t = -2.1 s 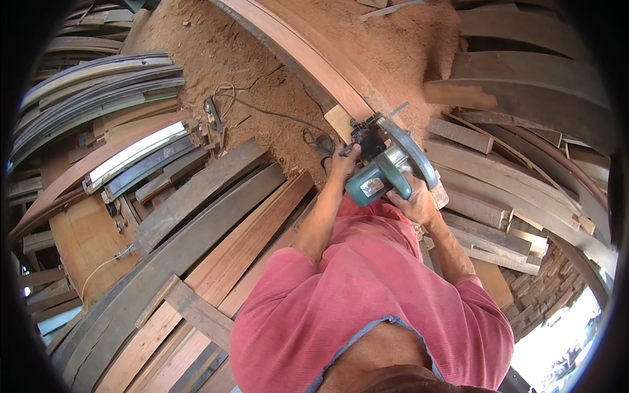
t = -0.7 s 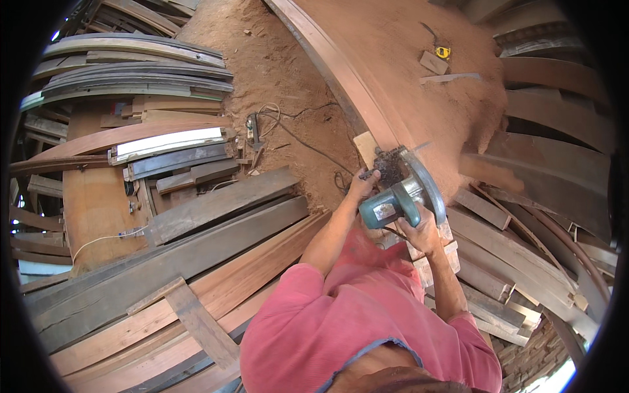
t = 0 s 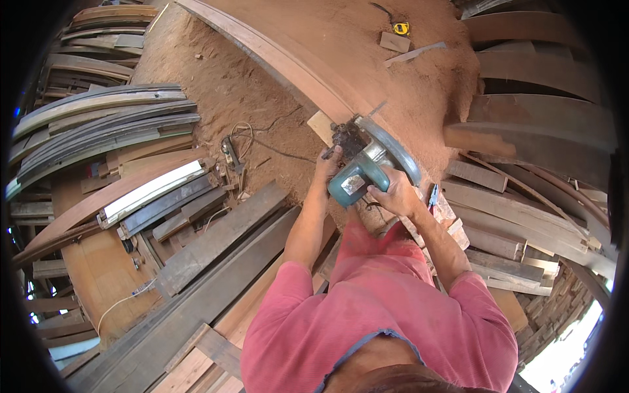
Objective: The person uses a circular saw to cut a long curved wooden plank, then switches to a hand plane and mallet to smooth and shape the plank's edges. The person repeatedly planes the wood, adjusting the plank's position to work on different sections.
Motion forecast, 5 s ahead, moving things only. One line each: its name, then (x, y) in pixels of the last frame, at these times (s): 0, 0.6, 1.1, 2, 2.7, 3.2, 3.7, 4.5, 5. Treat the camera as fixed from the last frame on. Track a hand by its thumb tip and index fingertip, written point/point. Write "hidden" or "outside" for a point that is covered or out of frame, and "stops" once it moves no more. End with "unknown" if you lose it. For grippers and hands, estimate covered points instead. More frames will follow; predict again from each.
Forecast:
teal circular saw: (368, 162) (341, 139) (325, 119) (298, 99) (290, 92) (269, 71) (250, 58) (227, 36) (220, 31)
left hand: (337, 146)/(339, 148) (313, 126)/(318, 128) (298, 110)/(308, 113) (298, 134)/(303, 129) (310, 123)/(301, 120) (288, 100)/(284, 97) (268, 83)/(267, 81) (243, 55)/(242, 55) (238, 53)/(237, 52)
right hand: (372, 189)/(372, 176) (342, 162)/(342, 150) (323, 138)/(324, 129) (295, 122)/(297, 111) (285, 105)/(288, 96) (261, 84)/(265, 75) (240, 65)/(245, 58) (215, 40)/(221, 36) (207, 35)/(211, 31)

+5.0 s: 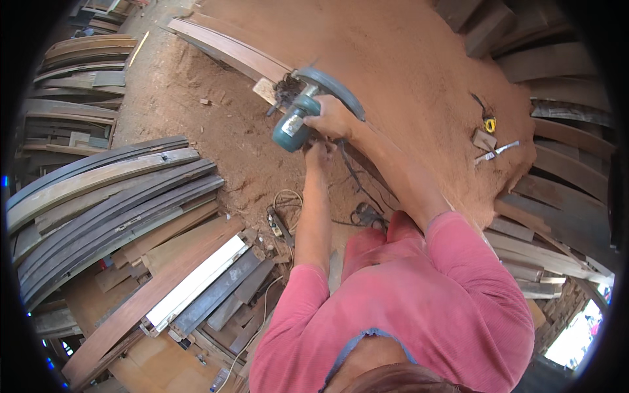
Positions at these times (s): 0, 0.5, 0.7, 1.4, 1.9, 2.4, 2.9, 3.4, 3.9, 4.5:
teal circular saw: (306, 105) (304, 101) (297, 94) (285, 83) (258, 76) (242, 70) (230, 63) (215, 53) (205, 47) (195, 43)
left hand: (324, 135)/(322, 133) (322, 128)/(319, 129) (315, 123)/(315, 124) (303, 111)/(302, 113) (279, 100)/(277, 101) (263, 96)/(259, 93) (248, 86)/(247, 86) (229, 70)/(231, 71) (224, 68)/(221, 66) (208, 60)/(209, 61)
right hand: (306, 122)/(305, 111) (304, 114)/(303, 106) (296, 107)/(295, 99) (280, 92)/(280, 84) (250, 84)/(255, 78) (232, 78)/(238, 72) (221, 72)/(225, 66) (206, 62)/(211, 56) (193, 52)/(197, 47) (183, 49)/(187, 44)

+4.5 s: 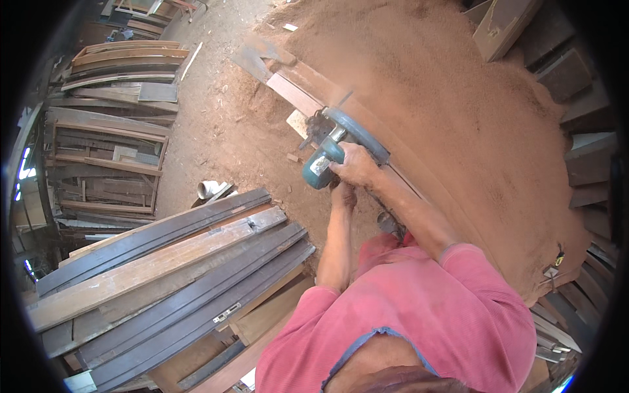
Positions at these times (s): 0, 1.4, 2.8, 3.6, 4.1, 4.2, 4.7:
teal circular saw: (335, 143) (327, 125) (318, 119) stops
left hand: (350, 169)/(347, 165) (349, 159)/(350, 152) (343, 158)/(336, 149) (338, 151)/(331, 142) stops
right hand: (332, 166)/(333, 152) (318, 144)/(320, 131) (312, 139)/(315, 126) stops

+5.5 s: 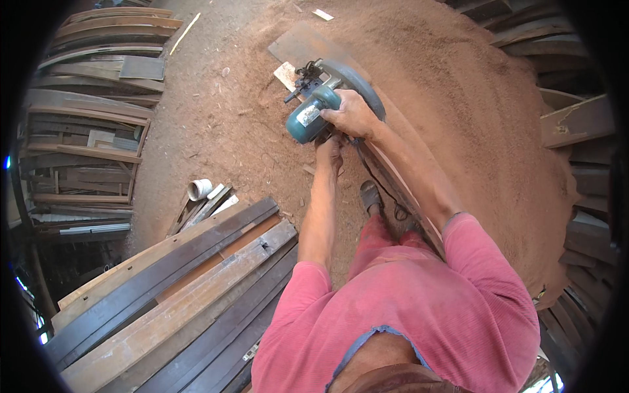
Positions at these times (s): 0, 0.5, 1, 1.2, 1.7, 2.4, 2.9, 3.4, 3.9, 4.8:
teal circular saw: (327, 97) (319, 79) (443, 115) (498, 181) (437, 344) (383, 324) (382, 322) (407, 342) (439, 353) (471, 343)
left hand: (341, 132)/(337, 125) (329, 105)/(324, 99) (419, 149)/(418, 139) (444, 182)/(448, 170) (438, 149)/(432, 141) (475, 209)/(475, 199) unknown
right hand: (326, 113)/(325, 103) (321, 99)/(321, 89) (442, 144)/(447, 135) (496, 214)/(500, 205) (434, 342)/(435, 340) (388, 325)/(380, 324) (385, 322)/(382, 324) (412, 337)/(411, 337) (441, 343)/(441, 341) (462, 346)/(461, 342)

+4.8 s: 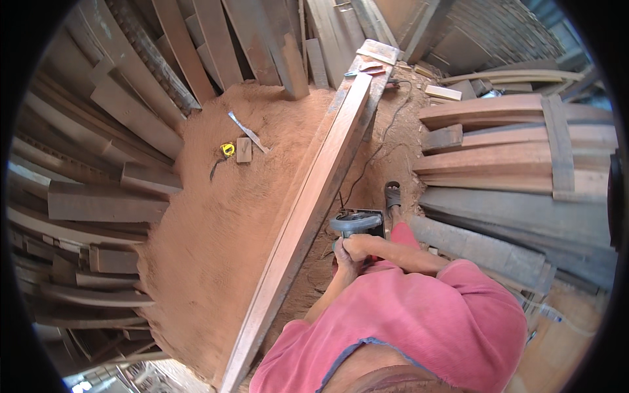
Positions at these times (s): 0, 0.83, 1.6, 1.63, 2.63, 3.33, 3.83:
teal circular saw: (356, 227) (370, 227) (375, 230) (374, 231) (368, 278) (362, 283) (368, 267)
red-handled pliers: (366, 72) (366, 72) (388, 100) (388, 105) (386, 279) (388, 276) (383, 248)
left hand: (341, 236)/(357, 234) (364, 240)/(366, 242) (374, 245)/(376, 246) (374, 246)/(376, 246) (375, 290)/(377, 289) (371, 294)/(373, 293) (380, 279)/(381, 278)
right hand: (355, 255)/(354, 252) (381, 86)/(377, 81) (394, 117)/(391, 117) (394, 121)/(391, 120) (406, 257)/(400, 268) (415, 248)/(408, 257) (406, 219)/(403, 233)

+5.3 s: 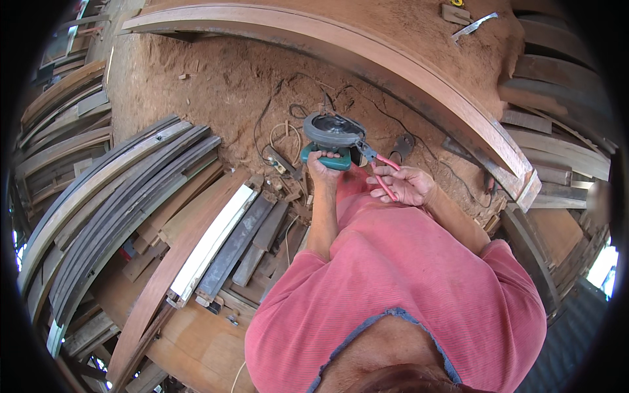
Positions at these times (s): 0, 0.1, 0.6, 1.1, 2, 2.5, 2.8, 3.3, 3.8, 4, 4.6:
teal circular saw: (332, 138) (332, 137) (334, 138) (335, 136) (339, 137) (340, 142) (351, 144) (368, 143) (373, 143) (367, 144) (354, 156)
red-handled pliers: (378, 166) (379, 165) (382, 167) (384, 166) (386, 167) (509, 153) (526, 181) (514, 173) stops
left hand: (319, 151)/(320, 153) (320, 152)/(320, 153) (321, 152)/(322, 154) (321, 152)/(322, 154) (324, 150)/(325, 152) (323, 156)/(323, 158) (332, 159)/(332, 160) (347, 160)/(346, 161) (353, 162)/(354, 163) (349, 164)/(349, 166) (333, 180)/(335, 181)
right hand: (396, 172)/(375, 171) (396, 172)/(375, 170) (400, 170)/(376, 169) (403, 168)/(378, 168) (401, 190)/(397, 187) (489, 175)/(488, 163) (513, 182)/(512, 183) (443, 185)/(444, 185) (376, 211)/(380, 207) (374, 214)/(378, 210) (371, 215)/(374, 212)

